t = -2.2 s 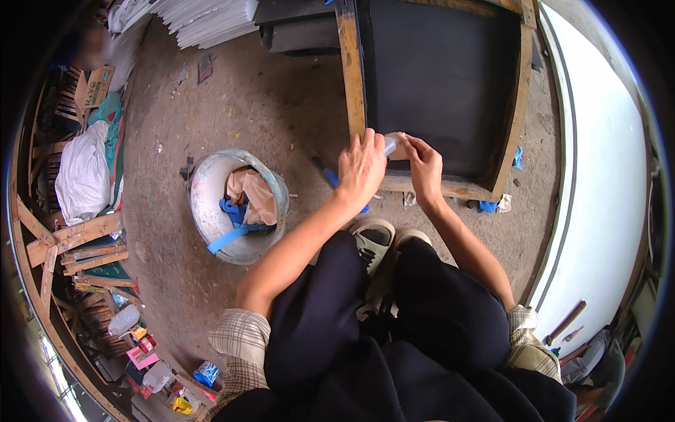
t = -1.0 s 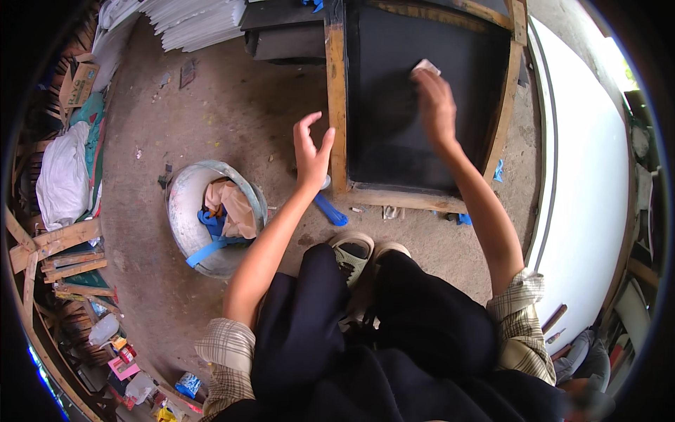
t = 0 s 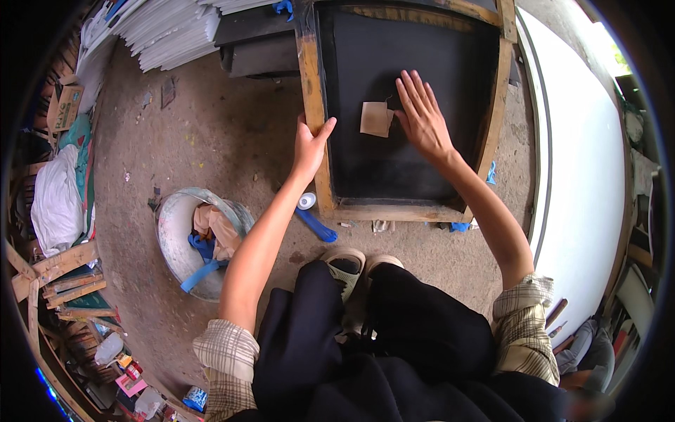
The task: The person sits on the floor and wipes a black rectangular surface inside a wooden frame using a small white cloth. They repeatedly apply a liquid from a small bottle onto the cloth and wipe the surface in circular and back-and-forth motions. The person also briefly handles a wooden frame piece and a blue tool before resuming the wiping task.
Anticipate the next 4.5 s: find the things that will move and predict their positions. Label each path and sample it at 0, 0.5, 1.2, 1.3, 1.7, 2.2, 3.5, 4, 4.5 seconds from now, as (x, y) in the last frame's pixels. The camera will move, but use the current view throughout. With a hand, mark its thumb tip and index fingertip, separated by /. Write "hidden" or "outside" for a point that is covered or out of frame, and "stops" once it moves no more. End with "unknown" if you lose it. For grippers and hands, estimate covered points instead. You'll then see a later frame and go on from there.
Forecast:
small whitish cloth: (376, 118) (388, 112) (417, 79) (414, 81) (380, 169) (361, 139) (361, 139) (385, 155) (439, 59)
left hand: (334, 120)/(320, 111) (359, 96)/(341, 84) (357, 113)/(342, 107) (355, 112)/(342, 109) (352, 112)/(340, 105) (337, 106)/(338, 106) (337, 108)/(338, 105) (338, 109)/(338, 105) (351, 115)/(340, 109)
right hand: (393, 119)/(391, 87) (393, 134)/(390, 106) (416, 97)/(419, 74) (412, 98)/(412, 74) (396, 168)/(376, 156) (392, 145)/(369, 136) (380, 160)/(360, 145) (409, 152)/(391, 140) (414, 96)/(412, 69)

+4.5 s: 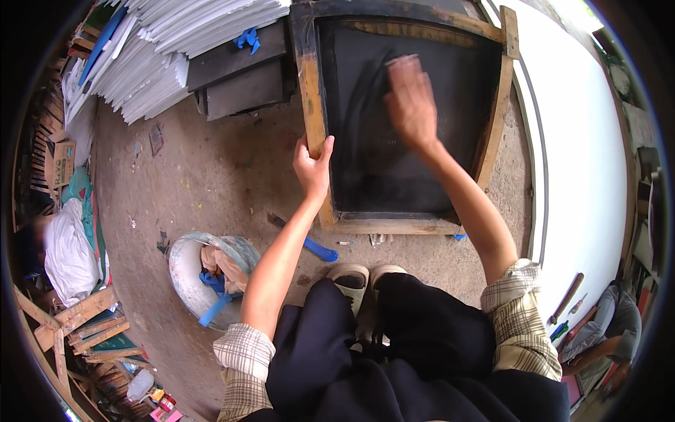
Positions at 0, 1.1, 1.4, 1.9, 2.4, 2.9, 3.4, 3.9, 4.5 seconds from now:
small whitish cloth: (402, 62) (359, 171) (372, 127) (401, 102) (407, 112) (366, 196) (409, 108) (397, 124) (380, 51)
left hand: (327, 138)/(317, 133) (303, 142)/(315, 134) (302, 141)/(315, 137) (303, 141)/(312, 135) (310, 142)/(312, 135) (316, 140)/(314, 132) stops
right hand: (385, 106)/(377, 80) (378, 179)/(361, 166) (387, 157)/(374, 140) (399, 147)/(387, 123) (412, 146)/(401, 126) (385, 204)/(364, 198) (412, 143)/(394, 126) (411, 147)/(396, 131) (376, 88)/(369, 63)

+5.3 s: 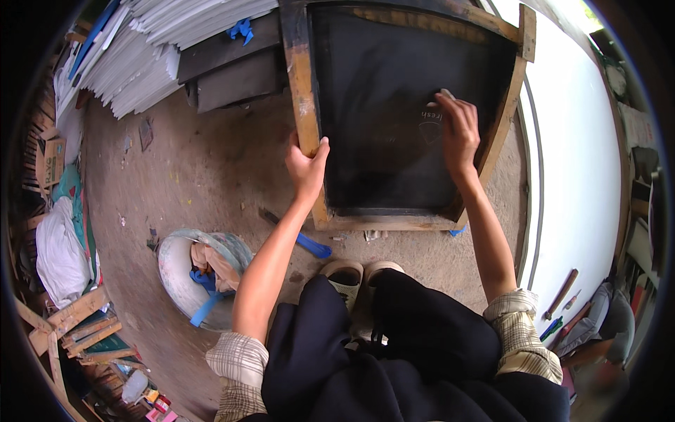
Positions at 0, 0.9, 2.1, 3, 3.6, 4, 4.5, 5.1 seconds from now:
small whitish cloth: (442, 97) (357, 117) (420, 94) (389, 113) (340, 176) (298, 213) (322, 198) (318, 195)
small white plastic bottle: hidden hidden hidden hidden hidden (285, 236) (298, 216) (312, 214)
left hand: (326, 136)/(310, 128) (339, 136)/(324, 129) (338, 135)/(320, 127) (338, 135)/(314, 123) (332, 184)/(322, 161) (294, 224)/(288, 223) (307, 222)/(293, 204) (315, 227)/(303, 206)
right hand: (443, 110)/(439, 95) (381, 127)/(370, 122) (419, 132)/(408, 113) (401, 145)/(393, 128) (345, 167)/(341, 163) (306, 199)/(296, 201) (326, 202)/(321, 193) (328, 199)/(323, 189)

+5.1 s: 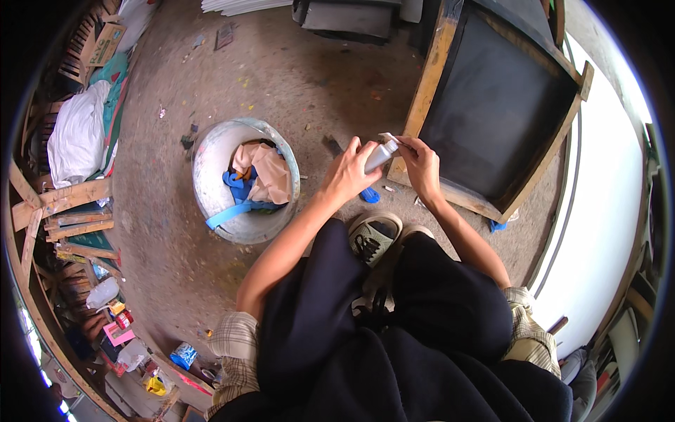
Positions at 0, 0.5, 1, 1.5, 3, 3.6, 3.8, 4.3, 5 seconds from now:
small whitish cloth: (391, 140) (391, 147) (392, 145) (409, 133) (458, 97) (460, 108) (460, 116) (483, 115) (457, 95)
left hand: (377, 169)/(374, 146) (379, 171)/(374, 151) (378, 171)/(369, 152) (380, 159)/(377, 141) (410, 132)/(424, 97) stops
right hand: (400, 147)/(398, 137) (402, 152)/(397, 141) (400, 152)/(396, 142) (424, 138)/(417, 128) (473, 117)/(466, 95) (465, 134)/(460, 113) (469, 138)/(463, 119) (483, 142)/(480, 120) (468, 121)/(465, 99)

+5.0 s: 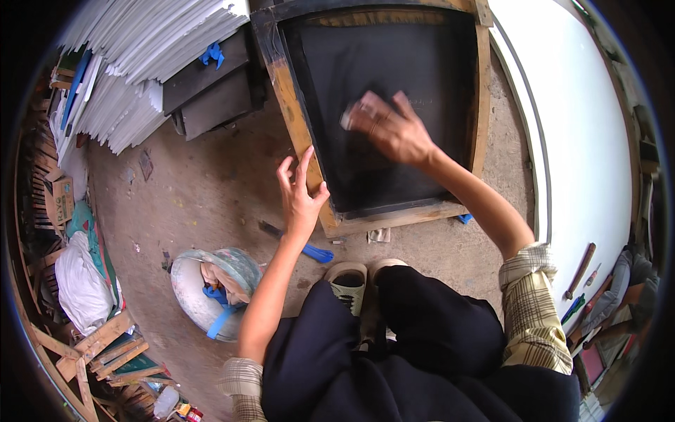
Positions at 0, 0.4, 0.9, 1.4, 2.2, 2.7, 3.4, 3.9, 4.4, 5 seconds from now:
small whitish cloth: (349, 118) (356, 111) (377, 121) (358, 137) (358, 122) (347, 136) (347, 166) (427, 93) (393, 140) (395, 119)
right hand: (377, 136)/(358, 119) (380, 130)/(366, 109) (397, 139)/(384, 118) (379, 152)/(364, 134) (376, 141)/(359, 120) (371, 149)/(355, 128) (373, 176)/(353, 157) (416, 130)/(418, 102) (394, 177)/(399, 143) (403, 147)/(398, 121)

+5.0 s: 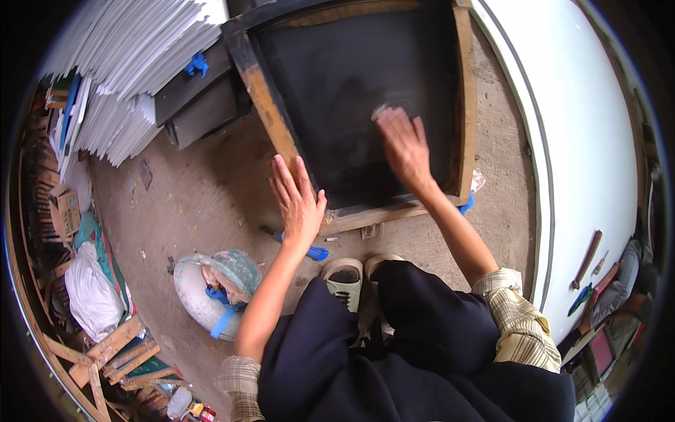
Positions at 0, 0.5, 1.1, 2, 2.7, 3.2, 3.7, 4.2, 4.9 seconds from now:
small whitish cloth: (381, 113) (334, 141) (286, 222) (324, 207) (324, 211) (326, 207) (329, 206) (423, 111) (402, 71)
small white plastic bottle: (288, 233) (288, 233) (288, 233) (302, 219) (313, 227) (309, 227) (299, 223) (304, 235) (304, 235)
left hand: (321, 191)/(297, 157) (290, 219)/(269, 192) (272, 230)/(270, 227) (314, 224)/(299, 209) (309, 233)/(303, 228) (317, 234)/(302, 221) (312, 227)/(298, 214) (307, 221)/(297, 206) (301, 157)/(291, 149)
right hand: (393, 140)/(383, 115) (347, 148)/(335, 135) (307, 207)/(301, 202) (328, 202)/(328, 200) (328, 211)/(328, 208) (335, 204)/(332, 202) (337, 201)/(336, 201) (431, 125)/(430, 112) (401, 98)/(404, 72)

